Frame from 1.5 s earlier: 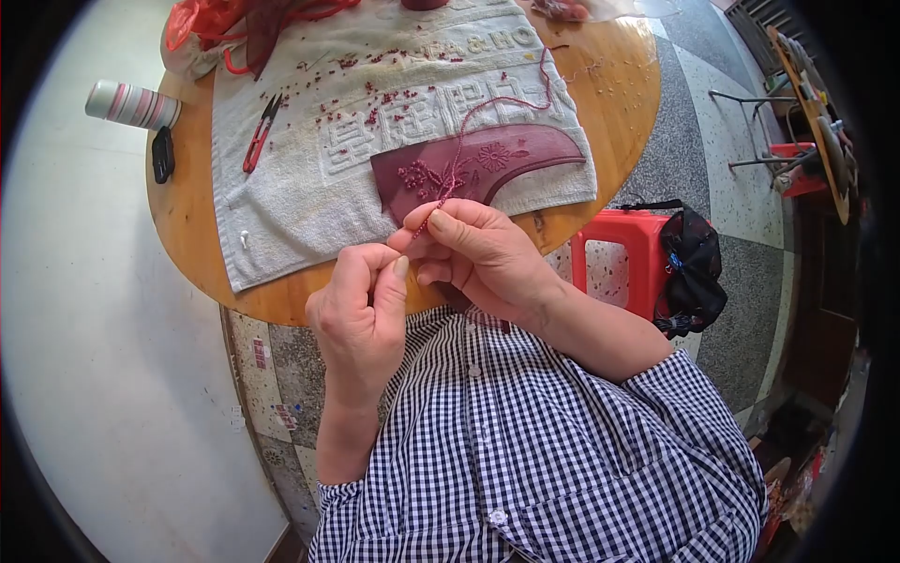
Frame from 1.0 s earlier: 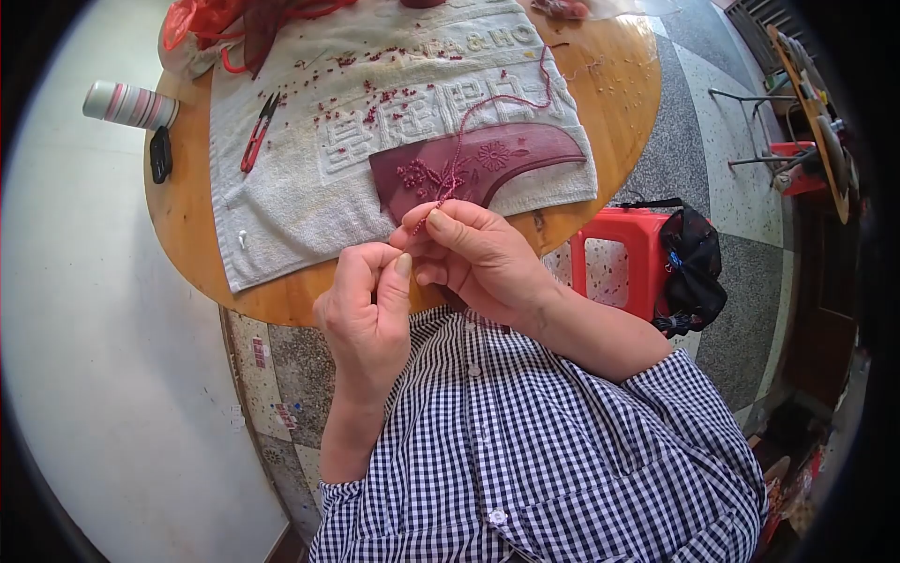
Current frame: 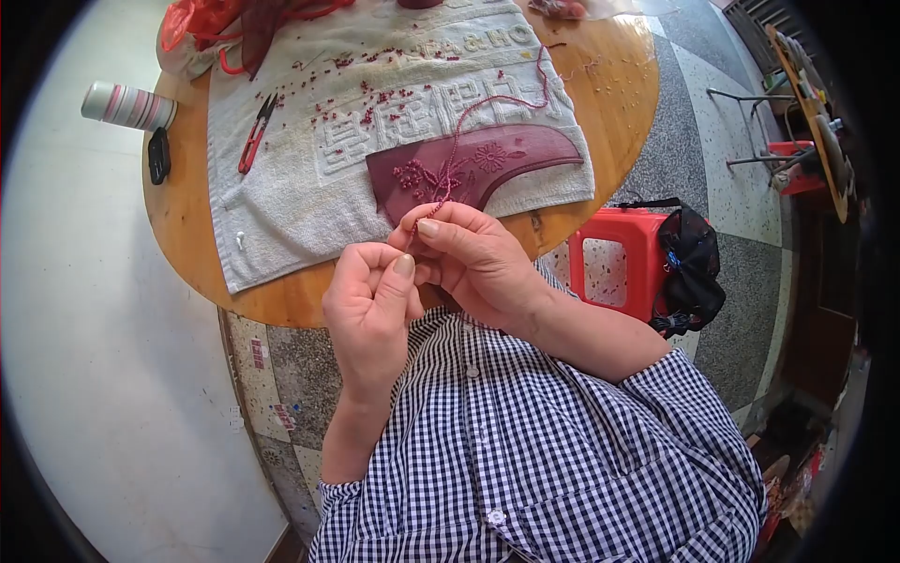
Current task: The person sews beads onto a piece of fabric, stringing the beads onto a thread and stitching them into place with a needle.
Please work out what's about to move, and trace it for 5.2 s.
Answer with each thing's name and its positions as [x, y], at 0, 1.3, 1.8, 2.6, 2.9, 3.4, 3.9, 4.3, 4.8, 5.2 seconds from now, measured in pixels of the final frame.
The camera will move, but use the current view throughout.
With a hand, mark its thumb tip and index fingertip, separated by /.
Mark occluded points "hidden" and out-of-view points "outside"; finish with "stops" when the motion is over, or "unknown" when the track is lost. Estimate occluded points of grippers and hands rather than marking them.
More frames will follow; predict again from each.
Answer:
strand of maroon beads: [482, 101] [481, 102] [483, 103] [481, 113] [485, 125] [483, 121] [506, 113] [500, 110] [518, 92] [518, 92]
sewing needle with thread: [409, 243] [410, 240] [415, 230] [411, 229] [408, 232] [404, 224] [370, 248] [219, 285] [303, 279] [417, 214]
left hand: [403, 261]/[403, 266] [407, 255]/[404, 260] [408, 237]/[398, 219] [413, 244]/[413, 222] [395, 247]/[394, 225] [397, 242]/[401, 234] [344, 250]/[342, 242] [238, 283]/[233, 278] [292, 281]/[292, 277] [405, 218]/[410, 212]
right hand: [430, 223]/[407, 219] [430, 227]/[405, 226] [426, 235]/[418, 239] [422, 246]/[417, 237] [419, 250]/[414, 238] [416, 242]/[409, 235] [455, 154]/[443, 151] [545, 54]/[528, 53] [556, 207]/[544, 183] [534, 233]/[511, 216]

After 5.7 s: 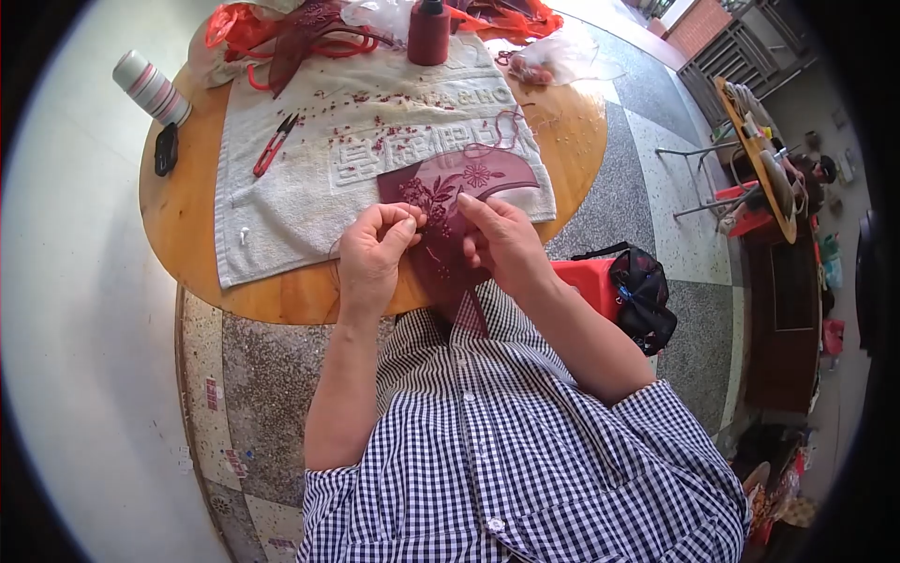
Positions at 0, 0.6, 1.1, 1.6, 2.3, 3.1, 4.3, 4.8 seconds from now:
maroon embroidered mesh fabric: [442, 211] [475, 241] [481, 245] [471, 223] [469, 229] [454, 225] [450, 230] [448, 233]
sewing needle with thread: [420, 221] [310, 290] [332, 340] [384, 283] [417, 249] [412, 256] [456, 245] [457, 245]
left hand: [409, 222]/[414, 220] [304, 294]/[304, 288] [323, 347]/[320, 346] [383, 295]/[381, 292] [415, 274]/[419, 267] [406, 279]/[408, 268] [439, 273]/[450, 249] [439, 275]/[449, 253]
right hand: [467, 207]/[463, 218] [495, 229]/[490, 231] [495, 241]/[483, 238] [485, 241]/[479, 240] [483, 245]/[477, 242] [474, 241]/[463, 233] [473, 246]/[460, 234] [472, 251]/[461, 236]

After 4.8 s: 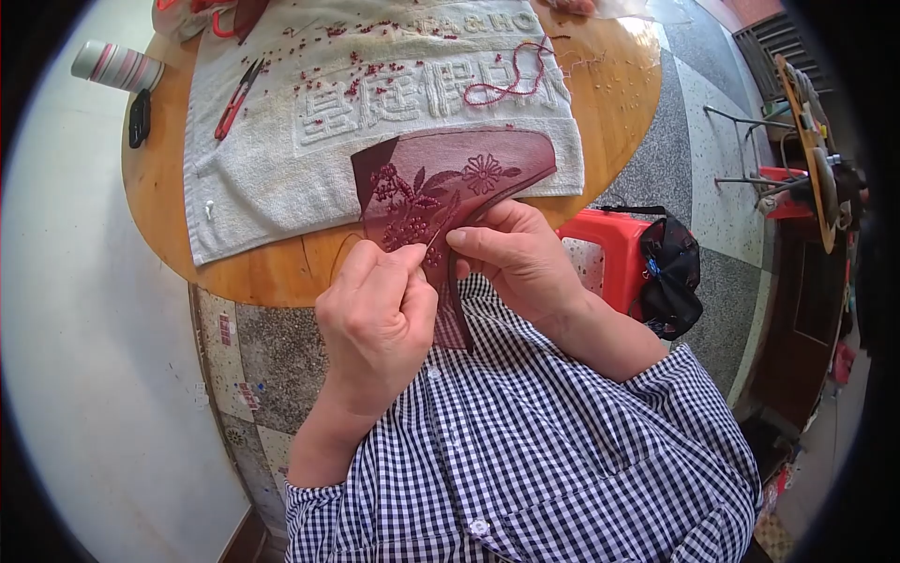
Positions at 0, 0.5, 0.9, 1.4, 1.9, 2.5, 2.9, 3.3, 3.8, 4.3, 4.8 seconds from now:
maroon embroidered mesh fabric: [426, 218] [412, 222] [423, 220] [420, 215] [398, 157] stops
sewing needle with thread: [433, 239] [332, 236] [395, 234] [319, 219] [335, 239] [285, 250] [321, 163] [406, 147] [409, 155] hidden hidden
left hand: [407, 278]/[420, 253] [335, 283]/[341, 265] [385, 255]/[387, 246] [310, 234]/[309, 229] [332, 262]/[330, 253] [275, 279]/[273, 275] [310, 184]/[312, 184] [389, 160]/[395, 161] [392, 169]/[400, 162] unknown
right hand: [458, 242]/[444, 221] [448, 229]/[439, 221] [456, 229]/[446, 229] [461, 193]/[477, 197] [434, 212]/[429, 204] unknown

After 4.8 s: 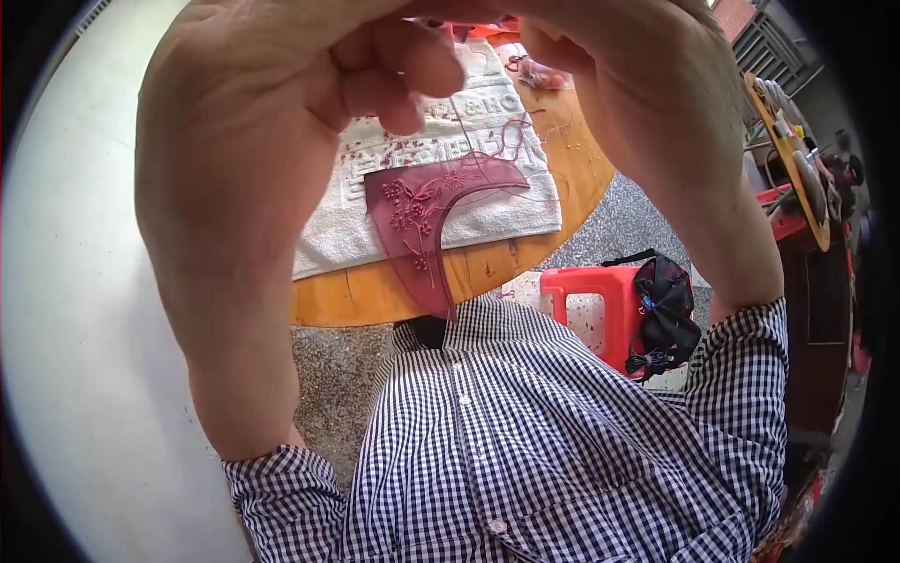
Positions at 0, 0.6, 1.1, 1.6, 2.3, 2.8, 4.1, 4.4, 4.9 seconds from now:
maroon embroidered mesh fabric: [422, 208] [422, 208] [422, 208] [422, 208] [404, 232] [404, 238] [439, 310] [443, 293] [443, 296]
sewing needle with thread: hidden hidden hidden hidden [73, 482] hidden [412, 304] [421, 302] [418, 298]
left hand: [410, 10]/outside [109, 24]/outside unknown
right hand: [524, 55]/[489, 28] [402, 192]/[389, 188] [428, 200]/[421, 199] [429, 212]/[427, 206] [419, 228]/[390, 213] [431, 223]/[412, 208] [456, 298]/[443, 295] [444, 297]/[430, 290] [441, 306]/[431, 295]

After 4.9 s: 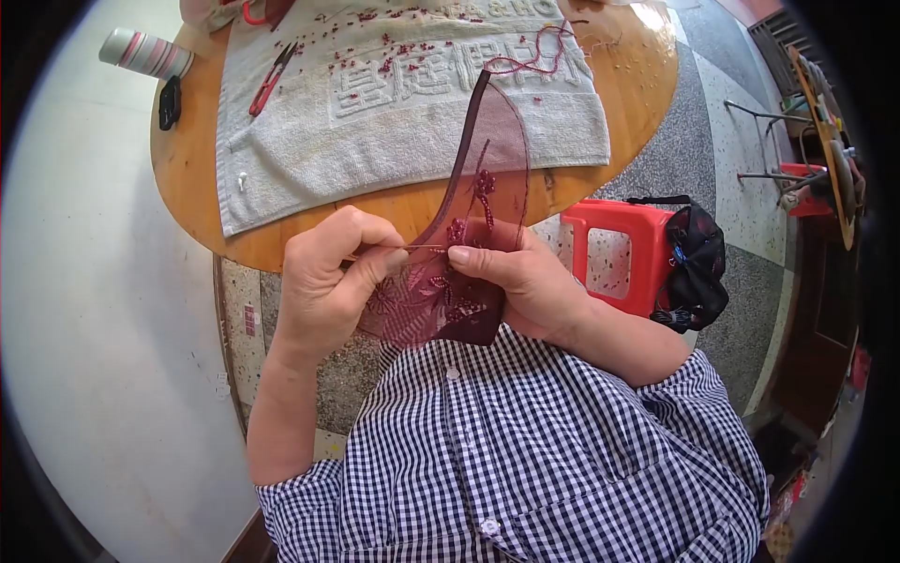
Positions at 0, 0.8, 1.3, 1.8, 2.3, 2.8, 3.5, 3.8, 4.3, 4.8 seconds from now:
maroon embroidered mesh fabric: [458, 239] [481, 227] [475, 228] [467, 233] [469, 239] [470, 245] [418, 267] [419, 323] [442, 351] [439, 348]
sewing needle with thread: [425, 248] [436, 228] [426, 246] [432, 235] [334, 271] [276, 325] [400, 276] [390, 306] [404, 294] [416, 284]
left hand: [398, 262]/[394, 256] [419, 244]/[418, 237] [407, 258]/[398, 255] [412, 251]/[409, 245] [326, 295]/[325, 295] [266, 336]/[263, 333] [382, 283]/[376, 280] [376, 313]/[365, 309] [385, 303]/[381, 303] [396, 292]/[392, 293]
right hand: [456, 258]/[442, 241] [465, 249]/[457, 218] [456, 250]/[459, 221] [439, 266]/[443, 222] [451, 260]/[460, 221] [474, 237]/[480, 213] [553, 362]/[547, 320] [458, 324]/[452, 304] [464, 337]/[452, 344] [464, 332]/[456, 337]

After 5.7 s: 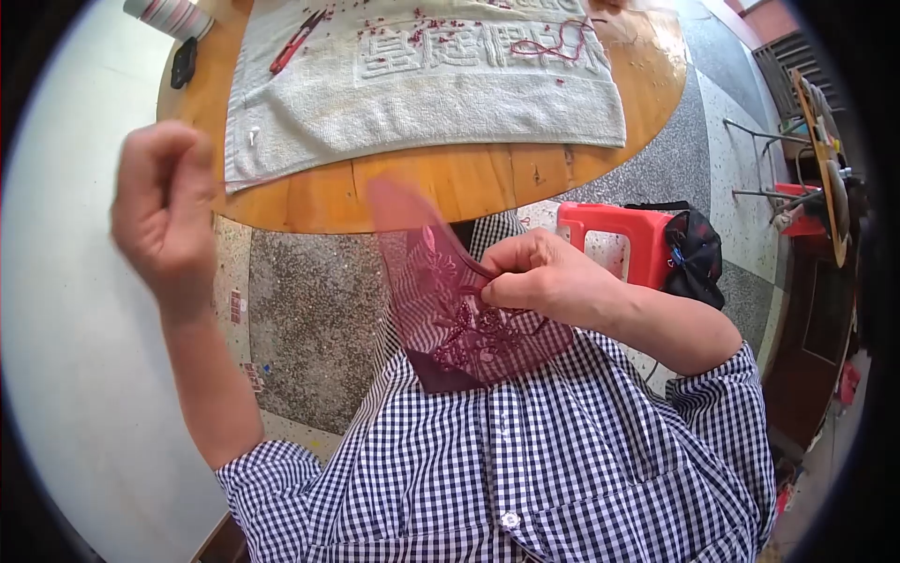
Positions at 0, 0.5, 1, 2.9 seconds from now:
maroon embroidered mesh fabric: [457, 307] [476, 278] [449, 315] [466, 240]
sewing needle with thread: [121, 244] [38, 258] [126, 193] [481, 268]
left hand: [200, 143]/[206, 144] [31, 257]/[32, 244] [120, 218]/[121, 213] [454, 304]/[467, 275]
right hand: [490, 297]/[487, 313] [513, 269]/[505, 284] [479, 307]/[470, 312] [496, 268]/[490, 274]

